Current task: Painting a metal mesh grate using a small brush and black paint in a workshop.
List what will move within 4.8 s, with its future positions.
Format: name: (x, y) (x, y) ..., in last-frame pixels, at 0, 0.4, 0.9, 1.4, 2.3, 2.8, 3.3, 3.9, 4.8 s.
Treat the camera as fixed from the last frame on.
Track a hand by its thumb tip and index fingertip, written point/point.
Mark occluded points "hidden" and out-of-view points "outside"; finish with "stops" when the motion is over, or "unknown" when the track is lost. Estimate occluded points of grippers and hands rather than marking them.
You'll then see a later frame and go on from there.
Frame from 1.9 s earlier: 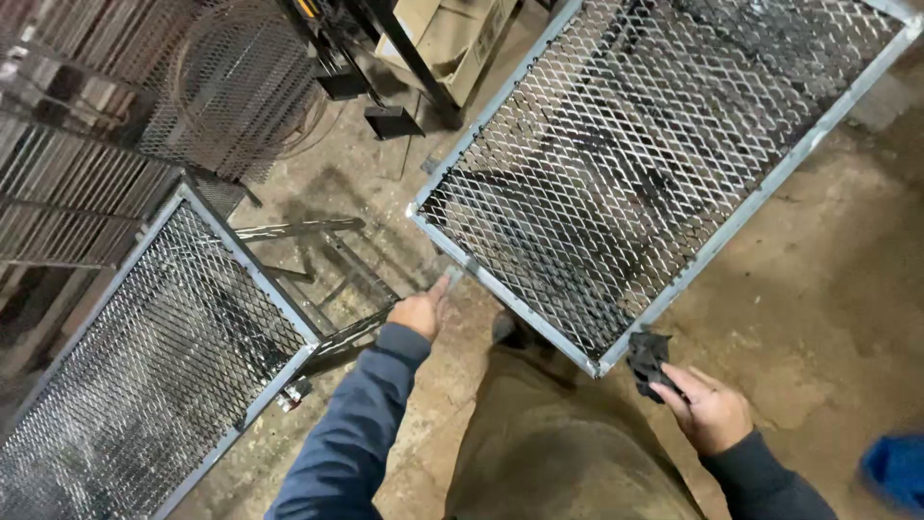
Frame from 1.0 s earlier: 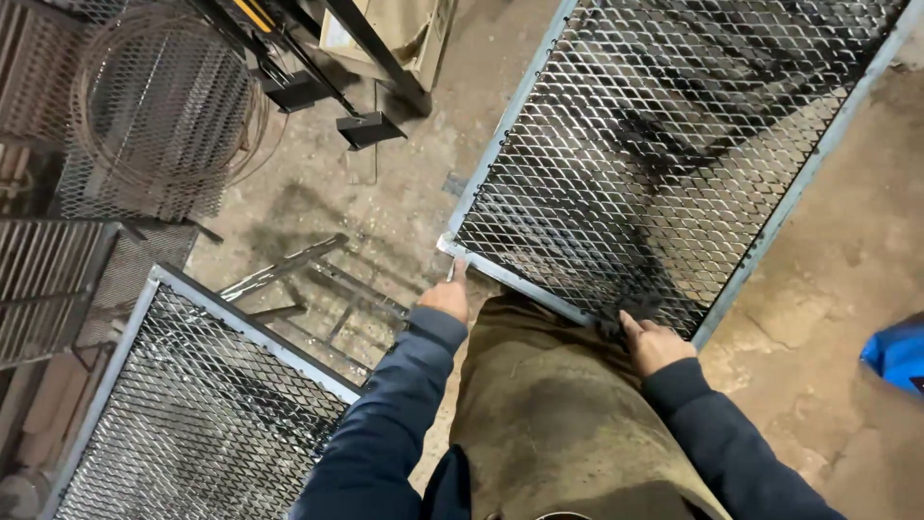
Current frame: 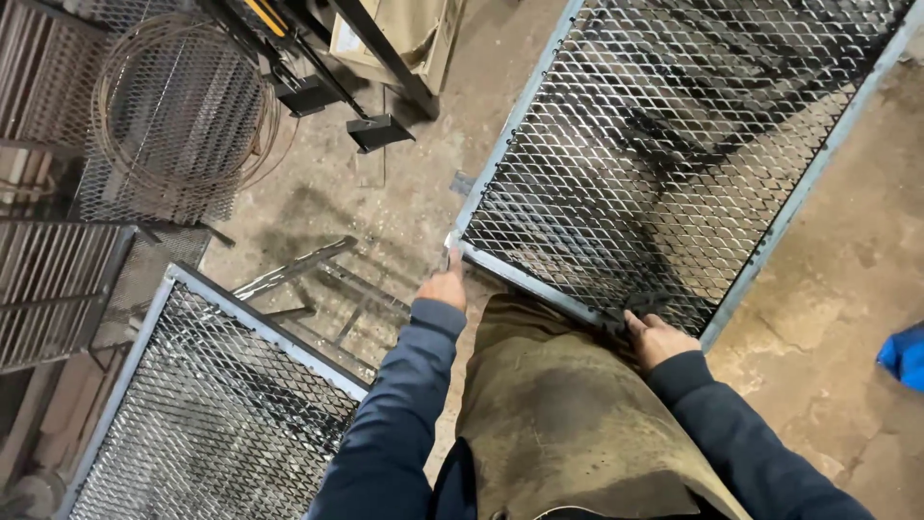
flat metal scraper with wooden handle: (449, 259) (455, 233) (456, 225) (467, 207) (479, 182) (491, 160) (494, 150) (499, 143) (526, 90)
dark gray rag: (630, 313) (629, 306) (631, 294) (632, 290) (632, 291) (633, 292) (632, 291) (630, 291) (662, 224)
left hand: (450, 279)/(451, 246) (461, 262)/(461, 222) (455, 238)/(461, 213) (464, 218)/(470, 197) (475, 194)/(483, 171) (490, 168)/(490, 151) (499, 154)/(491, 151) (503, 144)/(492, 149) (530, 90)/(516, 104)
right hand: (642, 337)/(626, 312) (648, 329)/(634, 303) (648, 309)/(642, 288) (648, 308)/(642, 286) (649, 309)/(641, 285) (647, 310)/(641, 287) (648, 312)/(642, 286) (647, 313)/(641, 286) (680, 231)/(678, 209)

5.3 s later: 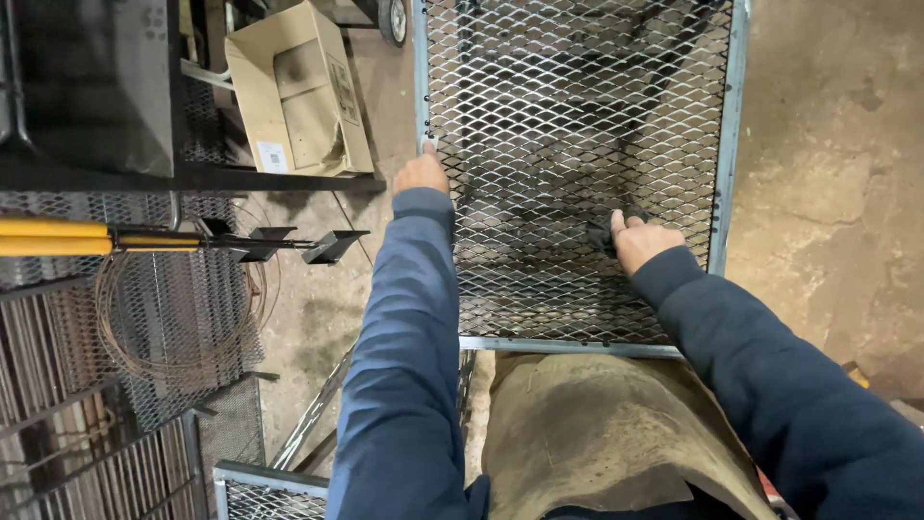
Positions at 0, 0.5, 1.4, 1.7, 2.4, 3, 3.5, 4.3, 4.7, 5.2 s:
flat metal scraper with wooden handle: (427, 152) (424, 144) (422, 109) (422, 113) (417, 58) (411, 20) (414, 3) outside outside outside
left hand: (431, 146)/(429, 165) (426, 137)/(427, 160) (424, 104)/(426, 123) (422, 122)/(418, 104) (420, 62)/(418, 59) (415, 29)/(415, 26) outside/(416, 19) outside outside outside

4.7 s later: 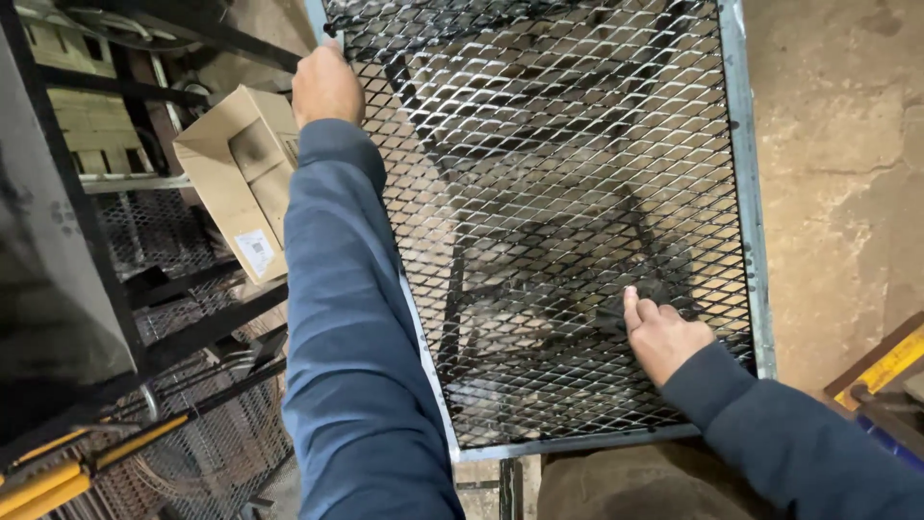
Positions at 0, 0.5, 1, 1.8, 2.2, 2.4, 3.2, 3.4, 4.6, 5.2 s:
flat metal scraper with wooden handle: (333, 45) (310, 33) (316, 36) outside outside outside (348, 126) (343, 106) (330, 49) (395, 299)
left hand: (332, 47)/(336, 57) (317, 40)/(315, 31) (315, 35)/(319, 48) outside outside outside (356, 136)/(348, 110) (351, 117)/(343, 99) (329, 50)/(334, 65) (404, 318)/(389, 285)

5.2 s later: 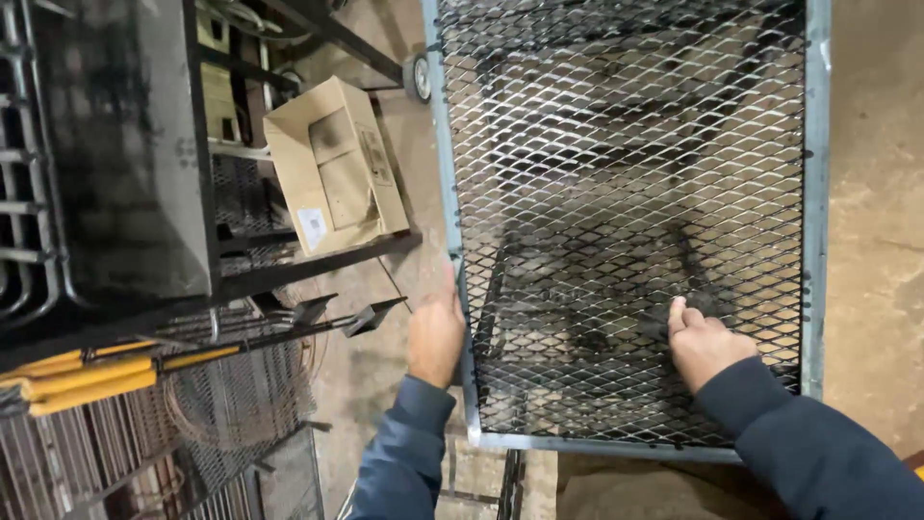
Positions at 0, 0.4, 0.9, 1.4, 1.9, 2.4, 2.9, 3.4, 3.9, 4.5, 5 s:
flat metal scraper with wooden handle: (452, 277) (454, 261) (394, 195) (617, 413) outside outside outside outside outside outside outside
dark gray rag: (681, 313) (678, 314) (676, 313) (734, 346) outside outside outside outside outside outside outside
left hand: (457, 297)/(449, 263) (451, 286)/(448, 251) (411, 222)/(392, 183) (630, 437)/(598, 407) outside outside outside outside outside outside outside
right hand: (691, 335)/(679, 302) (689, 335)/(681, 300) (691, 335)/(682, 303) (754, 349)/(760, 319) outside outside outside outside outside outside outside

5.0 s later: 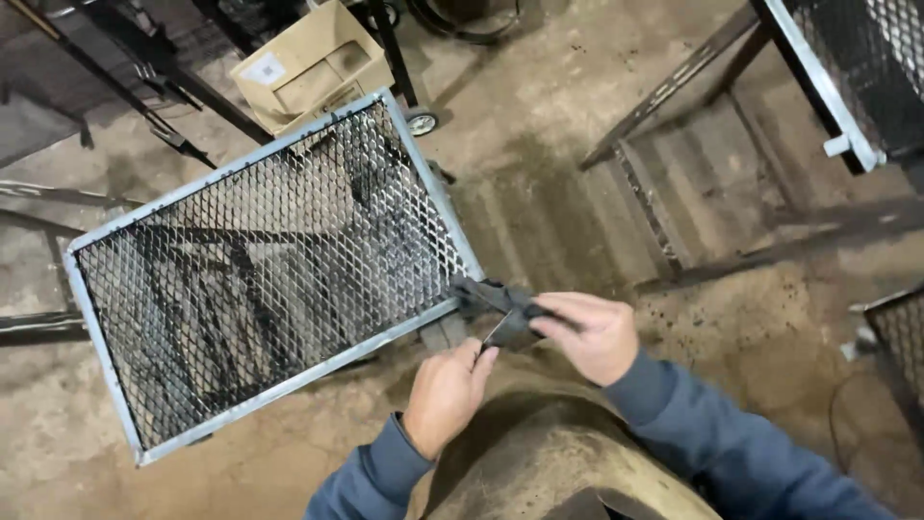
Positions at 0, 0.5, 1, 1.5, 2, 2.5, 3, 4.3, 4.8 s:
flat metal scraper with wooden handle: (495, 337) (520, 317) (494, 322) (439, 266) (403, 128) (398, 126) (396, 117) (367, 100) (475, 110)
dark gray rag: (508, 311) (544, 283) (511, 300) (529, 200) (539, 131) (546, 131) (547, 130) (539, 125) (461, 71)
left hand: (493, 355)/(478, 363) (523, 329)/(508, 342) (496, 335)/(480, 341) (449, 269)/(437, 275) (408, 147)/(390, 125) (411, 141)/(390, 127) (408, 123)/(387, 118) (397, 105)/(355, 97) (482, 111)/(474, 120)
right hand: (538, 323)/(542, 301) (553, 297)/(536, 272) (526, 308)/(519, 296) (541, 155)/(539, 152) (544, 148)/(546, 144) (550, 136)/(551, 131) (553, 134)/(553, 129) (551, 130)/(552, 125) (485, 86)/(466, 75)

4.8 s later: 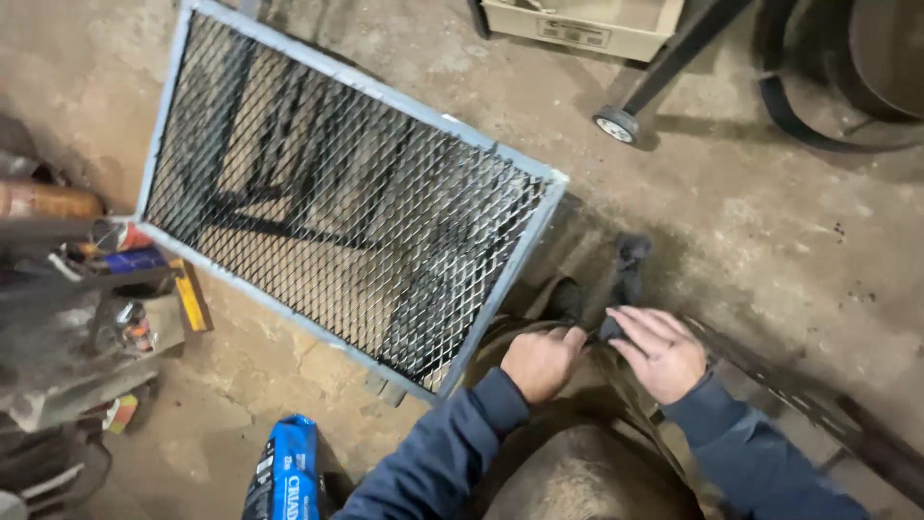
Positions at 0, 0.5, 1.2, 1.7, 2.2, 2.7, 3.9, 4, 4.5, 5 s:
flat metal scraper with wooden handle: (585, 338) (483, 406) (213, 514) (129, 516) (30, 511) outside outside outside outside outside
dark gray rag: (622, 296) (520, 381) outside (85, 502) (29, 484) outside outside outside outside outside
left hand: (586, 351)/(573, 342) (486, 424)/(473, 418) outside/(211, 495) (105, 494)/(123, 479) (28, 497)/(32, 492) outside outside outside outside outside
right hand: (618, 338)/(618, 310) (524, 385)/(522, 358) outside/(225, 496) outside outside outside outside outside outside outside

